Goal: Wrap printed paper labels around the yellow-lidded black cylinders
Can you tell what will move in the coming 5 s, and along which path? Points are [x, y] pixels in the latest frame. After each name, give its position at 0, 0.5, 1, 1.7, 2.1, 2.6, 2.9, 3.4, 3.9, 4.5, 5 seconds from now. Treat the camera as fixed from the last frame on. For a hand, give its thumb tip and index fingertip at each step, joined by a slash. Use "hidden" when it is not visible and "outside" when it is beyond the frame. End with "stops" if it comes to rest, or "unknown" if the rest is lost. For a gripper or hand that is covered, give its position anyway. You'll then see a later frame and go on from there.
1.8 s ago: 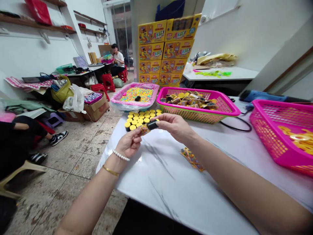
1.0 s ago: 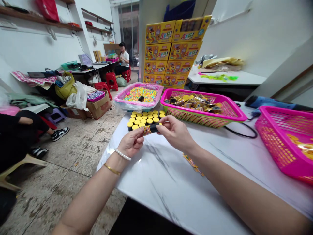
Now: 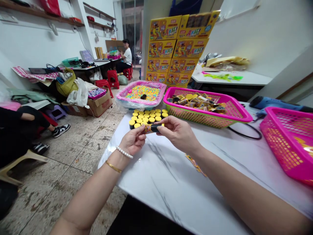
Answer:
yellow-lidded black cylinder: [156, 128] [161, 130] [159, 130] [153, 131] [169, 123] [161, 128] [162, 130] [159, 133] [159, 130] [198, 98] hidden
printed yellow label: [148, 129] [152, 131] [152, 131] [150, 131] [166, 123] [159, 128] [161, 130] [158, 132] [158, 130] [199, 96] hidden
left hand: [143, 126]/[145, 126] [148, 127]/[146, 129] [150, 126]/[145, 130] [159, 134]/[155, 132] [168, 120]/[164, 124] [161, 123]/[158, 130] [163, 123]/[159, 129] [159, 125]/[162, 133] [156, 121]/[160, 132] [171, 136]/[167, 141] [170, 131]/[166, 137]
right hand: [155, 128]/[158, 126] [161, 131]/[161, 129] [159, 134]/[158, 129] [157, 135]/[154, 131] [168, 126]/[167, 122] [163, 131]/[163, 126] [163, 128]/[162, 131] [163, 134]/[161, 129] [156, 139]/[156, 130] [199, 154]/[200, 153] [174, 132]/[173, 134]

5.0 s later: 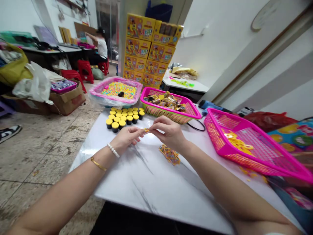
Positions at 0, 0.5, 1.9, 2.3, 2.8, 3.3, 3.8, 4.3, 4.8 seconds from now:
yellow-lidded black cylinder: [141, 115] [141, 115] [141, 115] [141, 115] [141, 115] [142, 112] [142, 114] [144, 117] [145, 120]
printed yellow label: [146, 131] [142, 127] [140, 129] [139, 126] [139, 128] [138, 130] [138, 129] [135, 122] [136, 123]
left hand: [147, 129]/[144, 135] [139, 122]/[135, 128] [139, 122]/[132, 122] [146, 127]/[141, 129] [138, 124]/[138, 126] [136, 126]/[137, 128] [136, 127]/[137, 127] [132, 121]/[130, 120] [132, 121]/[131, 122]
right hand: [150, 130]/[150, 132] [143, 121]/[145, 132] [144, 125]/[146, 135] [143, 126]/[145, 137] [141, 116]/[142, 112] [139, 113]/[142, 110] [142, 117]/[142, 113] [149, 117]/[147, 116] [143, 122]/[146, 119]

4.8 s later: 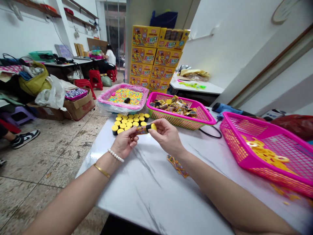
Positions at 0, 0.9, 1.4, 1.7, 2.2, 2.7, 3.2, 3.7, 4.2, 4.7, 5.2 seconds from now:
yellow-lidded black cylinder: [150, 128] [148, 134] [147, 131] [145, 133] [150, 135] [142, 142] [167, 100] hidden hidden hidden hidden
printed yellow label: [142, 130] [143, 135] [142, 132] [140, 133] [146, 135] [141, 141] [169, 102] hidden hidden hidden hidden
printed yellow label: hidden hidden hidden hidden hidden hidden hidden hidden hidden [151, 141] [146, 130]
left hand: [137, 127]/[137, 129] [146, 133]/[144, 132] [148, 132]/[146, 129] [150, 135]/[145, 136] [149, 134]/[144, 139] [143, 128]/[144, 140] [149, 132]/[148, 142] [153, 147]/[149, 151] [151, 142]/[146, 147] [153, 138]/[149, 146] [142, 129]/[140, 137]
right hand: [148, 129]/[152, 126] [147, 138]/[145, 132] [147, 134]/[147, 130] [144, 135]/[145, 135] [150, 134]/[150, 133] [147, 140]/[145, 136] [169, 109]/[175, 97] [170, 159]/[167, 155] [168, 152]/[171, 150] [152, 143]/[154, 144] [144, 128]/[148, 136]

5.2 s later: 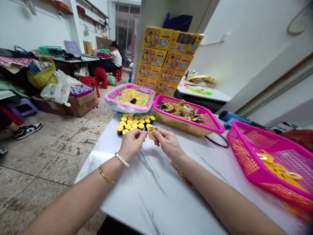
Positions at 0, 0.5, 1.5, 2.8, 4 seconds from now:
yellow-lidded black cylinder: [149, 126] [149, 126] [149, 126] [159, 125] [153, 133]
printed yellow label: [153, 133] [152, 137] [152, 137] [147, 133] [145, 133]
left hand: [149, 132]/[146, 140] [149, 127]/[147, 138] [151, 133]/[150, 136] [142, 131]/[141, 130] [140, 130]/[141, 130]
right hand: [152, 131]/[154, 140] [155, 130]/[153, 143] [154, 132]/[151, 142] [159, 128]/[157, 121] [149, 132]/[152, 132]

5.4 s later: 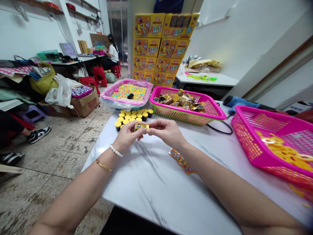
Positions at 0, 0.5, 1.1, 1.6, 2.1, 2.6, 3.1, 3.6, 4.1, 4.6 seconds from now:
printed yellow label: hidden hidden hidden [162, 150] [144, 127] [142, 135] [145, 134] [128, 154] [134, 160] [131, 160]
left hand: [149, 128]/[146, 126] [145, 121]/[145, 134] [152, 129]/[149, 135] [158, 138]/[152, 145] [150, 136]/[143, 133] [144, 141]/[143, 144] [145, 132]/[142, 137] [131, 158]/[127, 163] [121, 162]/[125, 165] [119, 164]/[119, 164]
right hand: [145, 130]/[146, 127] [148, 133]/[148, 129] [176, 125]/[175, 125] [166, 146]/[165, 148] [146, 130]/[147, 131] [150, 133]/[148, 135] [147, 128]/[145, 137] [131, 155]/[135, 160] [136, 154]/[142, 166] [135, 156]/[143, 168]

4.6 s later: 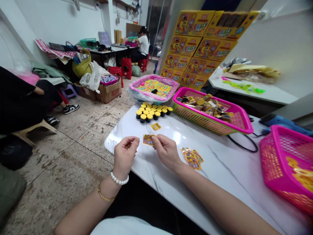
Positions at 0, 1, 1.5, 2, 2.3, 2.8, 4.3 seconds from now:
yellow-lidded black cylinder: [149, 118] [149, 118] [151, 118] [146, 129] [149, 132] [145, 134] [142, 141]
printed yellow label: [148, 140] [135, 140] [135, 135] [138, 131] [141, 132] [138, 135] [140, 141]
left hand: [139, 138]/[138, 140] [136, 142]/[135, 143] [136, 134]/[134, 134] [137, 131]/[138, 130] [139, 131]/[140, 130] [143, 133]/[143, 133] [141, 131]/[141, 139]
right hand: [152, 137]/[156, 149] [140, 141]/[144, 150] [151, 121]/[150, 116] [147, 129]/[148, 125] [145, 133]/[150, 128] [144, 139]/[145, 129] [145, 141]/[144, 135]

